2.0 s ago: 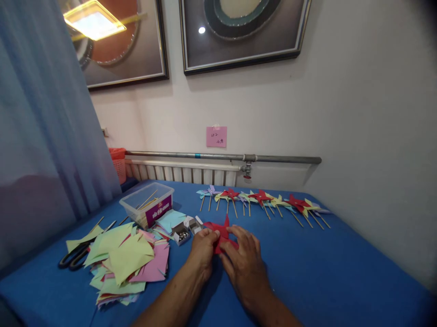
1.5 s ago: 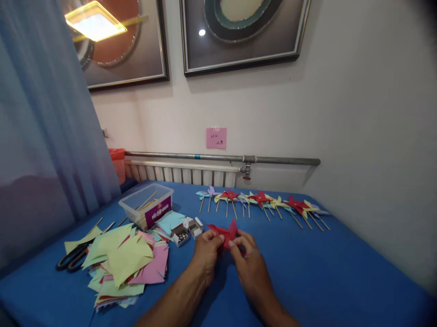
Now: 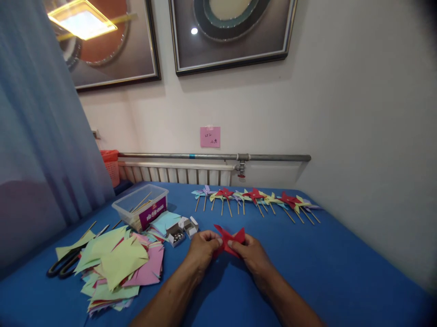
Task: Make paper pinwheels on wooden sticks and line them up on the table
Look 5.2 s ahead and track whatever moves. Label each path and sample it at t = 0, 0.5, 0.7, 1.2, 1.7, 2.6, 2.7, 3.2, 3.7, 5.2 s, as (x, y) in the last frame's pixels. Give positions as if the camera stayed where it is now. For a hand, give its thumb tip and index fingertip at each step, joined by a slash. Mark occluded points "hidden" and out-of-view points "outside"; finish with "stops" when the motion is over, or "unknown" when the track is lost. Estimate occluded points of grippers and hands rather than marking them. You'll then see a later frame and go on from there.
left hand: (226, 239)/(221, 242) (188, 229)/(191, 232) (176, 233)/(178, 234) (175, 234)/(176, 234) (171, 232)/(174, 232) (173, 232)/(173, 237) (173, 232)/(173, 237) (173, 228)/(176, 231) (174, 237)/(175, 236) (175, 229)/(176, 236)

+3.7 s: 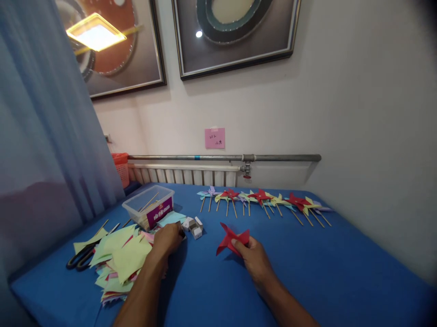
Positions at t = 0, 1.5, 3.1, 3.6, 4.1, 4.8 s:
small metal thumbtack: hidden hidden (216, 238) (217, 239) (226, 244) (226, 245)
left hand: (179, 236)/(180, 236) (179, 229)/(181, 235) (219, 234)/(216, 238) (218, 238)/(220, 239) (227, 243)/(223, 243) (228, 242)/(224, 244)

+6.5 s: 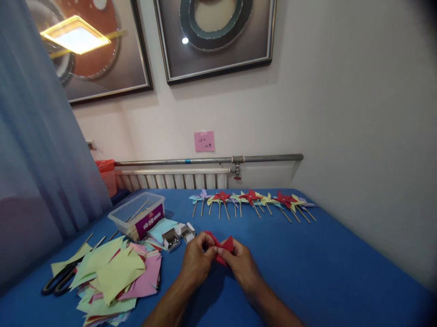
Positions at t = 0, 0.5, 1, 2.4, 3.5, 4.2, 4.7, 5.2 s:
red paper pinwheel: (221, 247) (220, 247) (222, 245) (224, 244) (221, 250) (225, 246) (233, 245) (229, 241)
left hand: (214, 248)/(213, 250) (215, 239)/(210, 245) (222, 246)/(214, 251) (218, 242)/(213, 250) unknown
right hand: (217, 247)/(219, 248) (221, 244)/(224, 244) (219, 244)/(222, 244) (224, 239)/(224, 239) (221, 247)/(224, 246) (223, 242)/(225, 241) (229, 239)/(231, 239) (226, 237)/(230, 238)

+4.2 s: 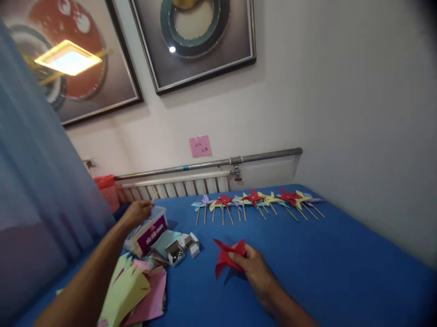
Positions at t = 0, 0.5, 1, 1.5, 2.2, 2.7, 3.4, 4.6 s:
red paper pinwheel: (229, 255) (235, 255) (229, 251) (229, 252) (230, 253) (230, 254) (233, 253) (243, 238)
wooden stick: hidden (217, 250) (219, 258) (219, 258) (220, 259) (221, 260) (224, 260) (226, 255)
right hand: (227, 252)/(229, 250) (232, 249)/(235, 248) (228, 247)/(234, 246) (228, 248)/(234, 247) (229, 249)/(234, 248) (229, 249)/(234, 249) (231, 247)/(236, 248) (248, 232)/(251, 232)

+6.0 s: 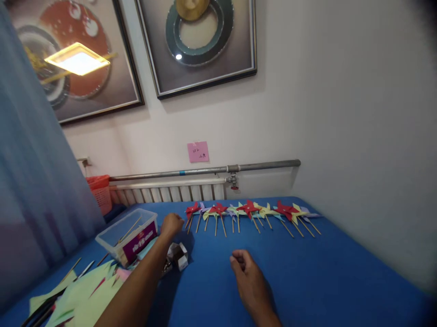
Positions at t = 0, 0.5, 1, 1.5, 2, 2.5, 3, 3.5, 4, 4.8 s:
yellow slit paper square: (102, 300) (102, 300) (102, 300) (102, 302) (98, 304) (100, 304) (105, 318) (108, 277) (216, 258) (212, 256)
yellow slit paper square: hidden hidden hidden hidden hidden (103, 316) outside outside stops
right hand: (231, 254)/(229, 255) (219, 266)/(221, 278) (212, 273)/(219, 288) (212, 271)/(220, 287) (215, 270)/(220, 286) (213, 270)/(220, 286) (213, 270)/(220, 286) (207, 274)/(214, 289) (222, 259)/(221, 265) (224, 253)/(223, 253)

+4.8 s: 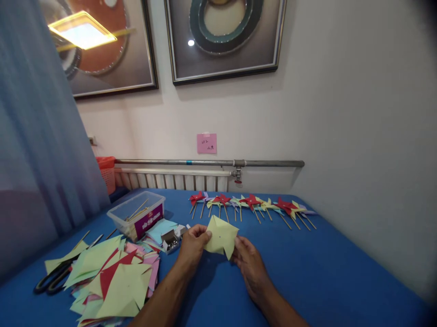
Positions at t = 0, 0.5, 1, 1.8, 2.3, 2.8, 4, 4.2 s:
yellow slit paper square: (221, 237) (223, 236) (225, 249) (227, 248) (230, 252) (230, 252) (224, 254) (224, 254)
left hand: (213, 231)/(210, 235) (228, 248)/(228, 254) (218, 236)/(215, 241) (218, 237)/(215, 240) (217, 245)/(226, 248) (216, 246)/(227, 248) (226, 249)/(216, 250) (226, 248)/(216, 249)
right hand: (233, 235)/(230, 236) (230, 239)/(224, 243) unknown

